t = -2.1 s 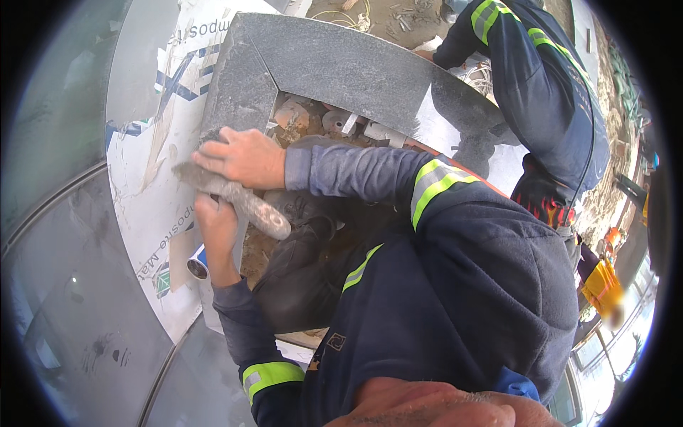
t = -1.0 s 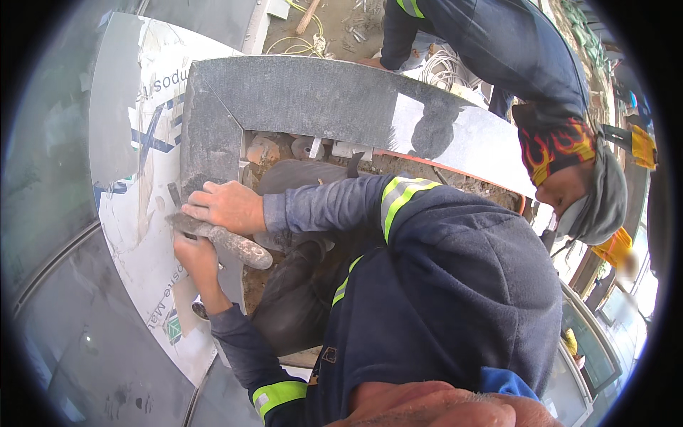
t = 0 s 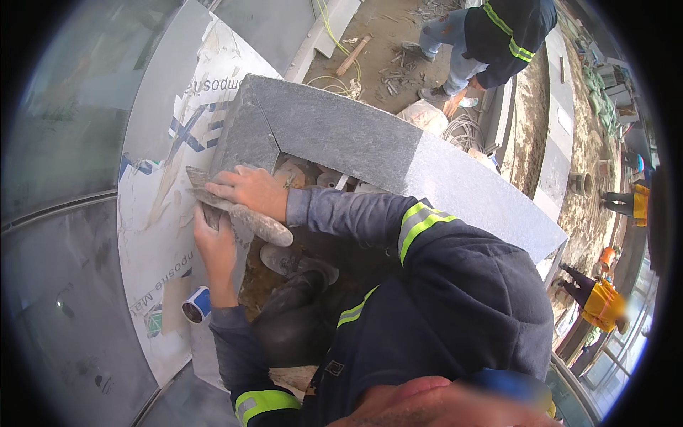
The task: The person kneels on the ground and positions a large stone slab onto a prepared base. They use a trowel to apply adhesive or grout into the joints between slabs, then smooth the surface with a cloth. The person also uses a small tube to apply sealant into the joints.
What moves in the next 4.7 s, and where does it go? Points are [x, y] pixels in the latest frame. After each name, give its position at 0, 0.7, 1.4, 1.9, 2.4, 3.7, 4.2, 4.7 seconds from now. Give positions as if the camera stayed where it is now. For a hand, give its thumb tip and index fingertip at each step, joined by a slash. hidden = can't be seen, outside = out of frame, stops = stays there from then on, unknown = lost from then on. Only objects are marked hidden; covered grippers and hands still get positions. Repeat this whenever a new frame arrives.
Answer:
wide putty knife: [237, 212] [243, 178] [242, 175] [233, 207] [209, 205] [231, 202] [225, 197] [212, 196]
narrow putty knife: [207, 205] [215, 195] [199, 208] [202, 191] [206, 173] hidden [243, 146] [240, 148]
left hand: [224, 212]/[206, 198] [227, 219]/[210, 207] [210, 218]/[190, 215] [237, 198]/[246, 198] [210, 202]/[216, 189] [215, 217]/[203, 193] [234, 198]/[224, 197] [229, 202]/[196, 200]
right hand: [231, 205]/[210, 187] [232, 186]/[206, 169] [242, 174]/[223, 163] [221, 182]/[196, 177] [209, 177]/[204, 182] [243, 150]/[241, 134] [239, 151]/[241, 152] [239, 155]/[250, 156]

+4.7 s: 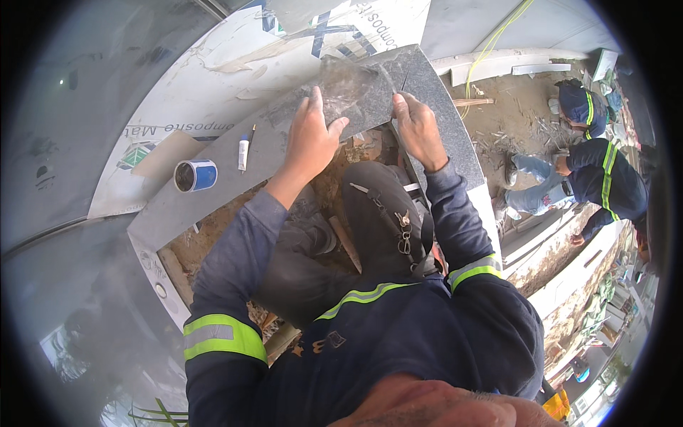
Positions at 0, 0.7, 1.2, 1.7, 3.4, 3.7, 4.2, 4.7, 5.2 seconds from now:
wide putty knife: [331, 101] [334, 104] [332, 102] [322, 89] [280, 102] [300, 123] [296, 139] stops
narrow putty knife: [395, 94] [353, 104] [351, 117] [358, 117] [320, 150] [350, 137] [314, 152] [270, 122] [209, 148]
blue and white can of adhesive: [195, 175] [195, 175] [195, 175] [195, 175] [195, 175] [195, 175] [195, 175] [197, 167] [212, 163]
left hand: [341, 120]/[311, 89] [340, 101]/[347, 104] [334, 123]/[318, 94] [311, 122]/[316, 90] [291, 112]/[289, 119] [303, 137]/[289, 128] [217, 180]/[208, 192] [218, 165]/[183, 171] [231, 167]/[194, 164]
right hand: [393, 98]/[392, 107] [365, 108]/[351, 118] [359, 124]/[363, 114] [356, 116]/[363, 115] [324, 137]/[326, 162] [339, 131]/[341, 140] [307, 155]/[314, 158] [275, 127]/[257, 115] [212, 146]/[211, 137]

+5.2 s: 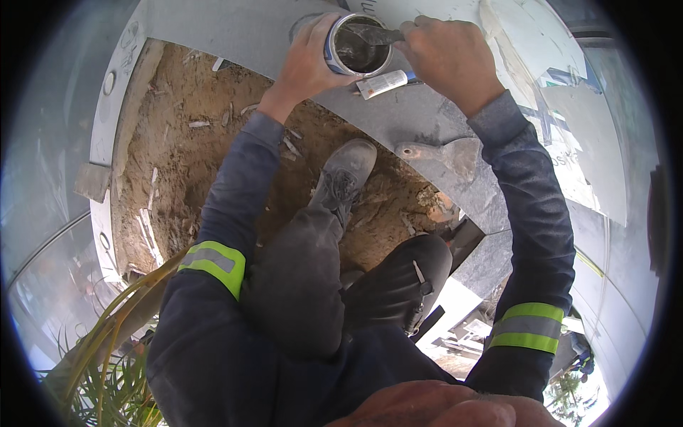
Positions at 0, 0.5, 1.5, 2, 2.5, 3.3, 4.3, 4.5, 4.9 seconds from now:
wide putty knife: [443, 155] [443, 155] [443, 155] [445, 151] [494, 177] [481, 150] [313, 121] [303, 127] [328, 125]
narrow putty knife: [393, 37] [378, 55] [417, 4] [568, 173] [549, 209] [530, 212] [495, 192] stops
blue and white can of adhesive: [356, 46] [352, 42] [321, 33] stops
small white tube: [382, 83] [382, 83] [382, 83] [382, 83] [382, 83] [382, 83] [382, 83] [372, 86] [463, 139]
left hand: [361, 75]/[342, 17] [357, 74]/[338, 14] [321, 89]/[290, 63] [430, 163]/[431, 142] [467, 184]/[471, 148] [443, 159]/[439, 130] [314, 144]/[305, 134] [310, 147]/[303, 138] [330, 144]/[323, 134]
right hand: [400, 44]/[414, 36] [376, 60]/[386, 62] [438, 18]/[434, 21] [567, 185]/[558, 173] [539, 215]/[555, 207] [517, 209]/[533, 195] [405, 104]/[401, 82] [386, 88]/[377, 76] [454, 133]/[465, 126]

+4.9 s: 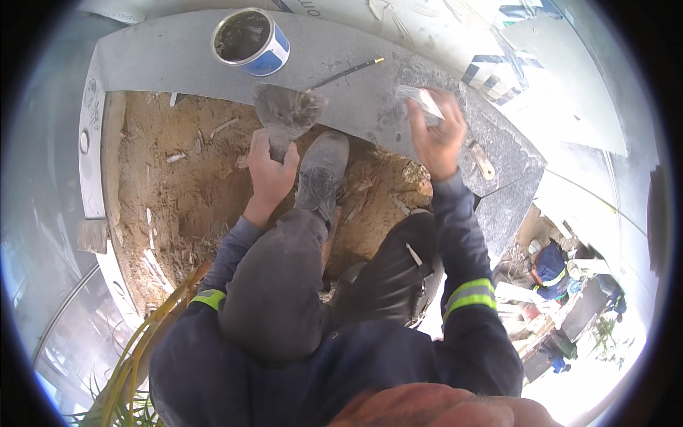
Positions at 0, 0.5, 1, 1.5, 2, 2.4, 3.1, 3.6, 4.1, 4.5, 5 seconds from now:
wide putty knife: [283, 128] [380, 101] [424, 123] [398, 107] [410, 118] [415, 130] [392, 119] [390, 117] [391, 124] [391, 136] [388, 135]
small white tube: [420, 102] [437, 121] [414, 134] [414, 129] [423, 132] [414, 140] [425, 139] [431, 140] [490, 154] [477, 139] [474, 139]
small blue tube cap: hidden [407, 111] [403, 115] [399, 120] [394, 125] [393, 136] [390, 134] [393, 135] hidden hidden hidden
left hand: [292, 145]/[283, 138] [368, 131]/[358, 120] [387, 134]/[381, 118] [383, 127]/[363, 131] [390, 134]/[372, 132] [389, 139]/[372, 136] [392, 131]/[381, 137] [390, 128]/[376, 141] [373, 133]/[350, 127] [377, 139]/[354, 132] [379, 140]/[354, 133]
right hand: [411, 100]/[420, 90] [443, 120]/[435, 115] [418, 126]/[411, 122] [426, 125]/[407, 120] [435, 131]/[418, 115] [432, 119]/[414, 120] [450, 133]/[423, 120] [443, 136]/[423, 121] [492, 143]/[486, 128] [480, 128]/[467, 123] [478, 127]/[465, 122]

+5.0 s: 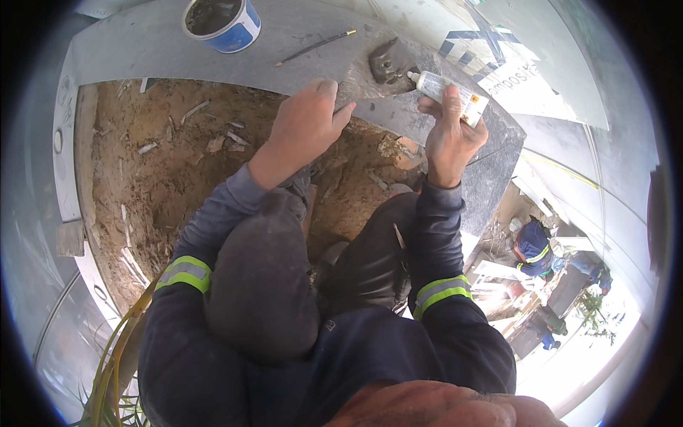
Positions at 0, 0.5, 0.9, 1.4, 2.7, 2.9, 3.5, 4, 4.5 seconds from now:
wide putty knife: [361, 83] [358, 84] [353, 68] [339, 54] [262, 69] [294, 68] [468, 51] [562, 177] [542, 231]
narrow putty knife: [452, 117] [452, 117] [452, 117] [452, 117] [452, 117] [447, 104] [539, 220] [572, 279] [584, 320]
small white tube: [451, 97] [427, 98] [439, 95] [391, 98] [293, 34] stops
small blue tube cap: hidden hidden hidden [353, 91] [277, 59] [267, 55] stops
left hand: [352, 107]/[326, 101] [348, 107]/[324, 100] [346, 96]/[329, 89] [351, 99]/[345, 88] [267, 103]/[257, 95] [287, 99]/[281, 95] [449, 99]/[429, 89] [522, 231]/[508, 205] [522, 266]/[495, 251]
right hand: [455, 87]/[441, 85] [418, 90]/[428, 84] [458, 94]/[439, 88] [400, 91]/[386, 90] [333, 26]/[354, 9] [444, 101]/[460, 90] [513, 235]/[510, 187] [542, 270]/[545, 222] [549, 301]/[578, 284]

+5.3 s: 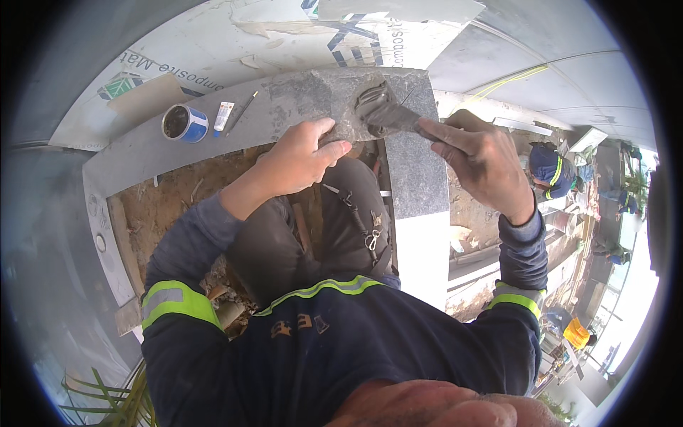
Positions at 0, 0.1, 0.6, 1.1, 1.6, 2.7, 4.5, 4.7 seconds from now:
wide putty knife: [350, 122] [353, 116] [354, 122] [355, 116] [348, 127] [366, 121] [362, 120] [359, 118]
narrow putty knife: [412, 122] [414, 115] [423, 117] [414, 136] [407, 128] [449, 112] [426, 111] [444, 106]
left hand: [350, 143]/[333, 149] [351, 143]/[335, 147] [350, 147]/[339, 153] [355, 140]/[345, 147] [354, 147]/[336, 154] [352, 128]/[339, 153] [355, 138]/[333, 146] [356, 132]/[337, 143]
right hand: [439, 144]/[425, 116] [445, 139]/[433, 109] [447, 143]/[439, 115] [434, 145]/[416, 136] [433, 150]/[422, 121] [465, 135]/[459, 104] [459, 132]/[444, 109] [475, 129]/[463, 109]

